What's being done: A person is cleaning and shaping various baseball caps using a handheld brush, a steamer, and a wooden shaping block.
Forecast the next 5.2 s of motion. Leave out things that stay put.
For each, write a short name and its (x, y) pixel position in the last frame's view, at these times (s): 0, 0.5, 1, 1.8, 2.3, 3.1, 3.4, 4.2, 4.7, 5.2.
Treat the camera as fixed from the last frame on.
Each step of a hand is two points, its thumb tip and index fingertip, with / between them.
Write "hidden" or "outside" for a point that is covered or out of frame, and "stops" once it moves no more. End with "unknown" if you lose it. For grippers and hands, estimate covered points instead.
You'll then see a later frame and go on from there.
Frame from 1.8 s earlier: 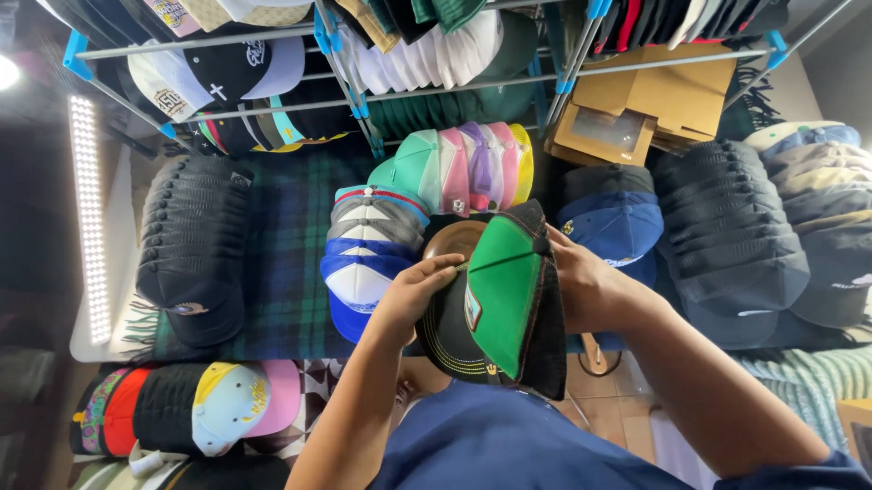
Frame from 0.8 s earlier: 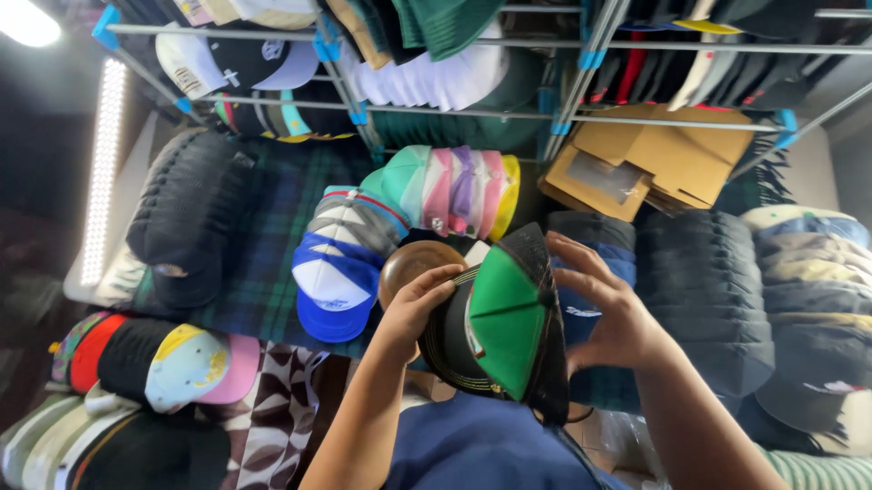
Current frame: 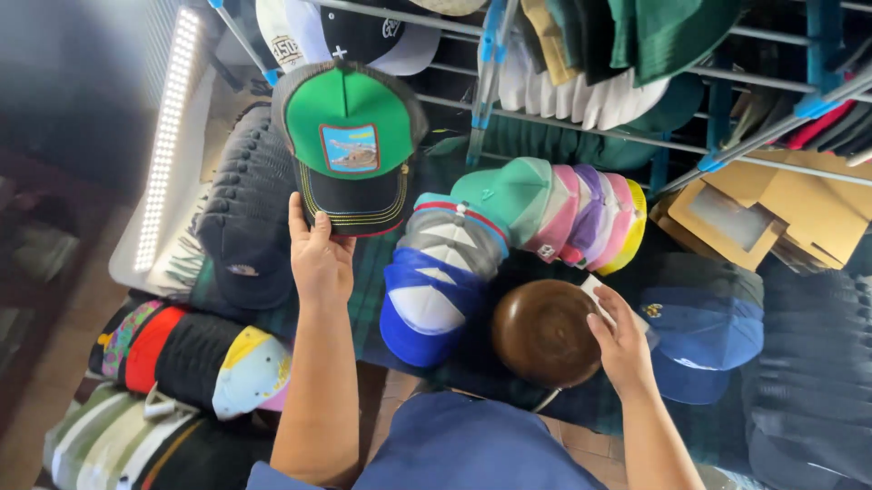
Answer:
green and black trucker cap: (349, 143) (386, 166) (387, 169) (383, 160) stops
yellow and white mesh cap: (631, 229) (631, 229) (631, 229) (631, 229) (631, 229) (631, 229) (631, 232) (734, 274) (666, 328) (577, 314)
left hand: (322, 214)/(299, 195) (359, 198)/(350, 193) (365, 205)/(348, 205) (359, 192)/(349, 191) (372, 196)/(346, 190) (578, 312)/(589, 290) (563, 316)/(581, 305) (635, 280)/(599, 250) (604, 298)/(588, 292) (505, 330)/(492, 327)
right hand: (590, 318)/(600, 288) (578, 303)/(586, 286) (581, 303)/(589, 285) (579, 301)/(586, 284) (580, 301)/(587, 283) (639, 280)/(648, 267) (645, 235)/(647, 234) (849, 336)/(803, 305) (740, 317)/(688, 302) (663, 278)/(638, 260)

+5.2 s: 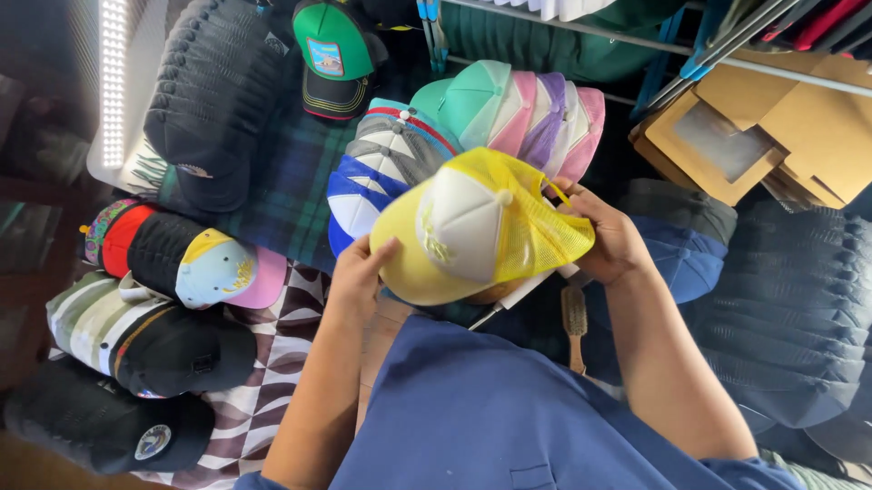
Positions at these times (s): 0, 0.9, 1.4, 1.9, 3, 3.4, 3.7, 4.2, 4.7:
yellow and white mesh cap: (477, 226) (470, 267) (475, 254) (470, 258) (461, 270) (467, 263) (473, 261) (474, 258) (486, 251)
wooden handheld brush: (574, 324) (574, 324) (574, 324) (574, 324) (574, 324) (573, 325) (572, 325) (551, 336) (416, 300)
left hand: (399, 236)/(395, 235) (434, 315)/(422, 308) (449, 308)/(416, 254) (447, 308)/(414, 254) (446, 225)/(448, 197) (411, 236)/(423, 221) (417, 293)/(420, 275) (419, 284)/(425, 287) (409, 282)/(433, 288)
right hand: (573, 193)/(554, 173) (510, 184)/(498, 180) (522, 237)/(521, 206) (520, 239)/(523, 208) (511, 260)/(531, 239) (550, 292)/(558, 288) (555, 357)/(576, 346) (567, 359)/(567, 346) (430, 318)/(443, 318)

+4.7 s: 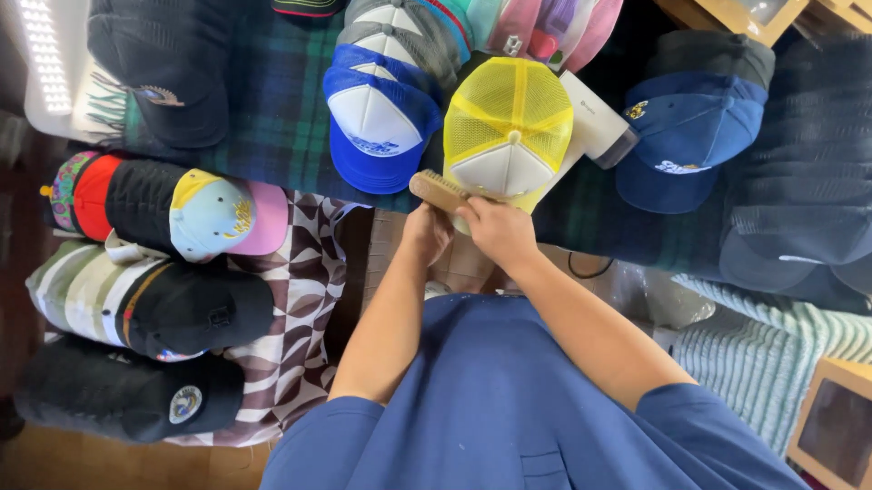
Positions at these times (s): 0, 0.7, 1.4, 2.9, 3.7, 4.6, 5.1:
wooden handheld brush: (444, 196) (431, 169) (516, 247) (516, 245) (507, 255) (425, 170) (514, 260)
left hand: (428, 186)/(453, 192) (419, 192)/(462, 205) (413, 175)/(453, 198) (421, 166)/(463, 190) (391, 167)/(452, 187) (395, 177)/(442, 190) (451, 182)/(456, 188)
right hand: (462, 212)/(475, 212) (429, 191)/(448, 206) (524, 268)/(526, 269) (521, 277)/(531, 252) (519, 282)/(516, 263) (431, 198)/(428, 181) (498, 292)/(523, 267)

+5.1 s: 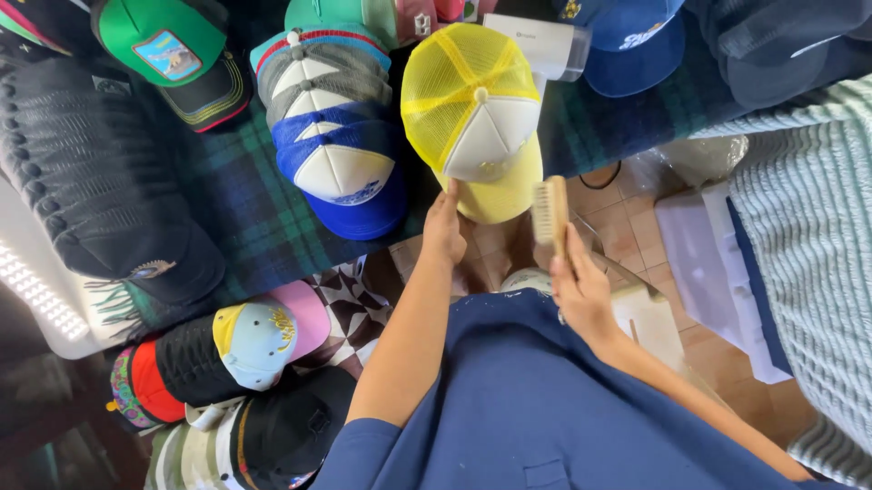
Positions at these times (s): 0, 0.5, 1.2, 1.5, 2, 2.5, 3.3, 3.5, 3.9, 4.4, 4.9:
wooden handheld brush: (553, 218) (548, 164) (554, 117) (542, 80) (548, 65) (593, 150) (424, 191) (415, 182) (578, 158) (512, 120) (452, 89)
left hand: (448, 183)/(453, 184) (446, 176)/(452, 181) (446, 177)/(454, 182) (445, 179)/(452, 184) (445, 176)/(454, 182) (445, 180)/(451, 185) (467, 208)/(464, 204) (465, 208)/(463, 209) (464, 210)/(464, 206) (461, 208)/(459, 204) (471, 201)/(460, 199)
right hand: (558, 255)/(565, 218) (549, 212)/(556, 180) (546, 171)/(560, 136) (542, 135)/(545, 95) (554, 121)/(549, 96) (588, 189)/(601, 159) (461, 209)/(427, 186) (456, 203)/(463, 201) (591, 197)/(587, 185) (547, 151)/(535, 133) (504, 95)/(504, 95)

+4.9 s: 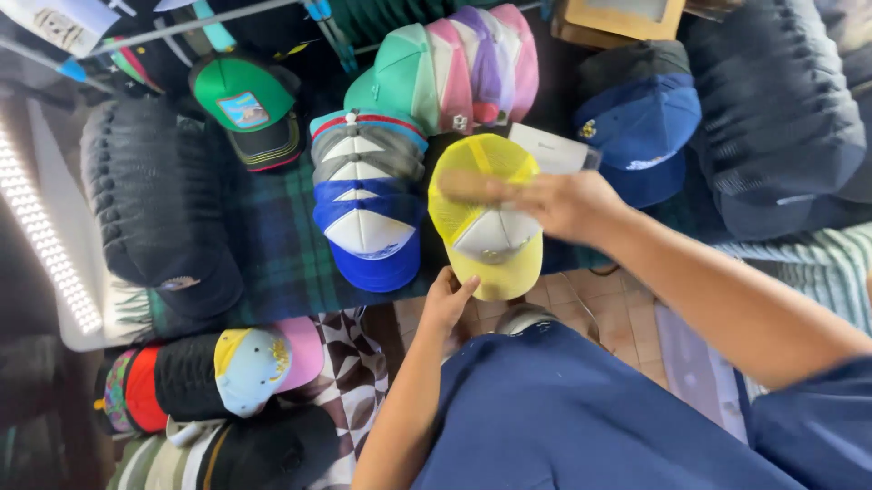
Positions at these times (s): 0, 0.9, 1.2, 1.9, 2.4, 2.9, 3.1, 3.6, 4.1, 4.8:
yellow and white mesh cap: (486, 215) (500, 223) (494, 207) (508, 197) (517, 193) (516, 193) (514, 196) (494, 204) (488, 212) (485, 215)
wooden handheld brush: (477, 188) (453, 255) (427, 166) (572, 185) (549, 160) (504, 126) (491, 118) (556, 258) (526, 307) (492, 350)
left hand: (477, 279)/(467, 273) (473, 249)/(451, 246) (472, 259)/(448, 252) (487, 188)/(453, 172) (499, 169)/(473, 146) (504, 171)/(472, 147) (498, 176)/(471, 149) (499, 204)/(474, 163) (495, 211)/(474, 169) (493, 207)/(469, 163)
right hand: (519, 202)/(519, 200) (439, 239)/(445, 230) (433, 149)/(427, 153) (607, 195)/(591, 180) (571, 185)/(557, 162) (531, 145)/(519, 126) (522, 131)/(506, 113) (564, 291)/(572, 263) (533, 343)/(540, 315) (506, 384)/(500, 361)

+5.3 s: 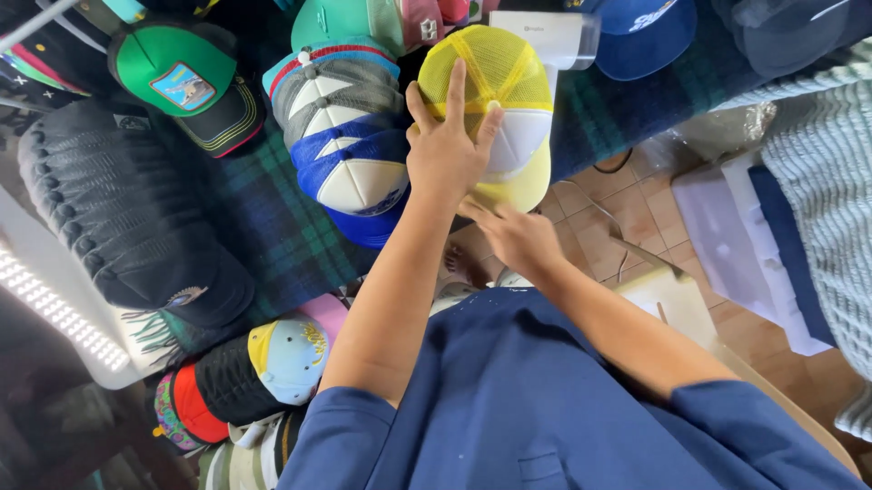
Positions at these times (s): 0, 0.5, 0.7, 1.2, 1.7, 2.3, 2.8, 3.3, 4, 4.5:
yellow and white mesh cap: (490, 116) (491, 114) (490, 115) (493, 114) (492, 114) (486, 120) (484, 123) (482, 99) (489, 122) (482, 115)
wooden handheld brush: (476, 208) (593, 187) (560, 88) (572, 198) (518, 198) (536, 92) (516, 9) (441, 184) (680, 118) (440, 188)
left hand: (495, 106)/(453, 61) (491, 106)/(447, 64) (489, 107)/(444, 64) (495, 106)/(449, 63) (483, 102)/(446, 65) (468, 176)/(428, 151) (479, 203)/(458, 177) (481, 201)/(462, 182) (476, 206)/(476, 194) (445, 194)/(470, 189)
right hand: (492, 227)/(470, 207) (600, 235)/(606, 199) (558, 128)/(571, 93) (580, 248)/(583, 206) (536, 236)/(538, 200) (567, 136)/(554, 110) (550, 46)/(522, 13) (463, 176)/(454, 187) (714, 151)/(707, 149) (467, 208)/(440, 200)

